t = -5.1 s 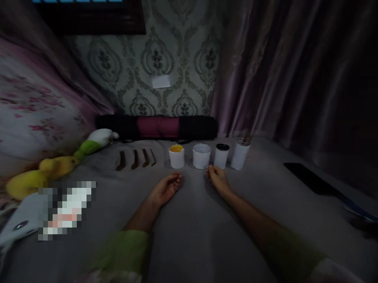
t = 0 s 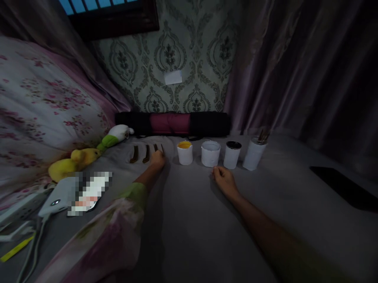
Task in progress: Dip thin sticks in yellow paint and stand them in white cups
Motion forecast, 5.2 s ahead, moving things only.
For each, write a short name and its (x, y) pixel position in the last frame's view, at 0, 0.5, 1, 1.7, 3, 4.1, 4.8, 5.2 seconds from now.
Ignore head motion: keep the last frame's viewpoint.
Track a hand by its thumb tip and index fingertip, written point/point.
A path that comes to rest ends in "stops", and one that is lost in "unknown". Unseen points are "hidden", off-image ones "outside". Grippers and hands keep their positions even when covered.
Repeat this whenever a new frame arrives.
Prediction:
long thin brown stick: hidden hidden (166, 152) (168, 153) (169, 154) (173, 151) (182, 151) (188, 150)
left hand: (164, 158)/(164, 158) (166, 156)/(166, 155) (171, 154)/(170, 155) (172, 160)/(172, 157) (176, 164)/(177, 161) (182, 168)/(183, 165) (185, 171)/(188, 166) (185, 175)/(189, 169)

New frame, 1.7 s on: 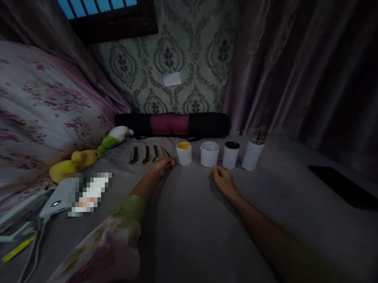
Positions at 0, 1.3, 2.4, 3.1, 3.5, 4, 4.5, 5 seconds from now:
long thin brown stick: (168, 154) (169, 155) (173, 151) (181, 152) (187, 151) (200, 154) (203, 163) (206, 166)
left hand: (172, 160)/(172, 158) (176, 164)/(177, 161) (181, 169)/(182, 165) (184, 171)/(187, 167) (184, 175)/(188, 169) (187, 178)/(194, 172) (189, 179)/(196, 175) (191, 181)/(196, 177)
right hand: (214, 168)/(211, 174) (214, 168)/(211, 174) (213, 168)/(210, 174) (212, 169)/(210, 175) (212, 169)/(210, 175) (208, 170)/(207, 174) (207, 170)/(205, 170) (206, 171)/(205, 168)

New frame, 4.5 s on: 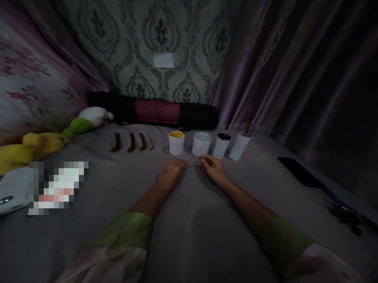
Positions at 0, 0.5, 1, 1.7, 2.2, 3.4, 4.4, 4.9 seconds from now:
long thin brown stick: (198, 153) (200, 155) (205, 156) (208, 157) (208, 157) (208, 158) (208, 159) (211, 161)
left hand: (183, 168)/(189, 164) (185, 169)/(190, 166) (186, 170)/(190, 168) (185, 161)/(186, 162) (191, 165)/(194, 165) (190, 167)/(193, 166) (188, 166)/(191, 165) (186, 165)/(189, 164)
right hand: (202, 159)/(199, 159) (201, 160)/(199, 157) (201, 158)/(198, 159) (206, 156)/(204, 158) (207, 156)/(204, 158) (218, 151)/(214, 153) (230, 148)/(225, 151) (235, 148)/(230, 151)

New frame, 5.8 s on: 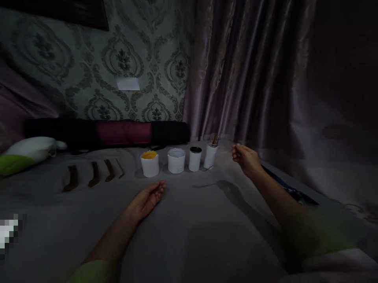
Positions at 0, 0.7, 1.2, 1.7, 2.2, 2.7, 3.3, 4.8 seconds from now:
long thin brown stick: (219, 159) (234, 135) (231, 127) (230, 124) (225, 128) (221, 129) (219, 133) (215, 142)
right hand: (235, 144)/(234, 147) (251, 118)/(248, 122) (251, 107)/(249, 113) (246, 103)/(243, 109) (238, 109)/(235, 113) (230, 110)/(228, 115) (224, 115)/(222, 119) (218, 133)/(217, 134)

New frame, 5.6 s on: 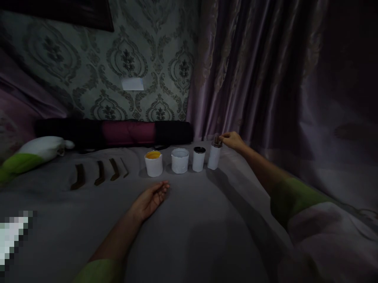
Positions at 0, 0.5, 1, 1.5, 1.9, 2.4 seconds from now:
right hand: (220, 137)/(219, 140) (221, 134)/(219, 138) (227, 130)/(224, 134) (234, 126)/(230, 131) (232, 127)/(227, 134) (207, 152)/(207, 158)

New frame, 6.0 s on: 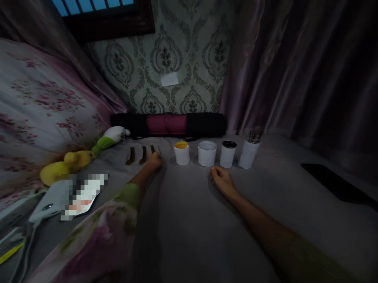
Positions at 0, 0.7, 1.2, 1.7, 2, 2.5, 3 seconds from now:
short thin brown stick: (159, 151) (162, 152) (162, 153) (164, 155) (165, 156) (164, 157) (162, 154)
left hand: (160, 161)/(161, 161) (161, 160)/(162, 161) (164, 156)/(165, 156) (168, 161)/(168, 159) (169, 163)/(170, 160) (172, 164)/(173, 162) (173, 166)/(174, 163)

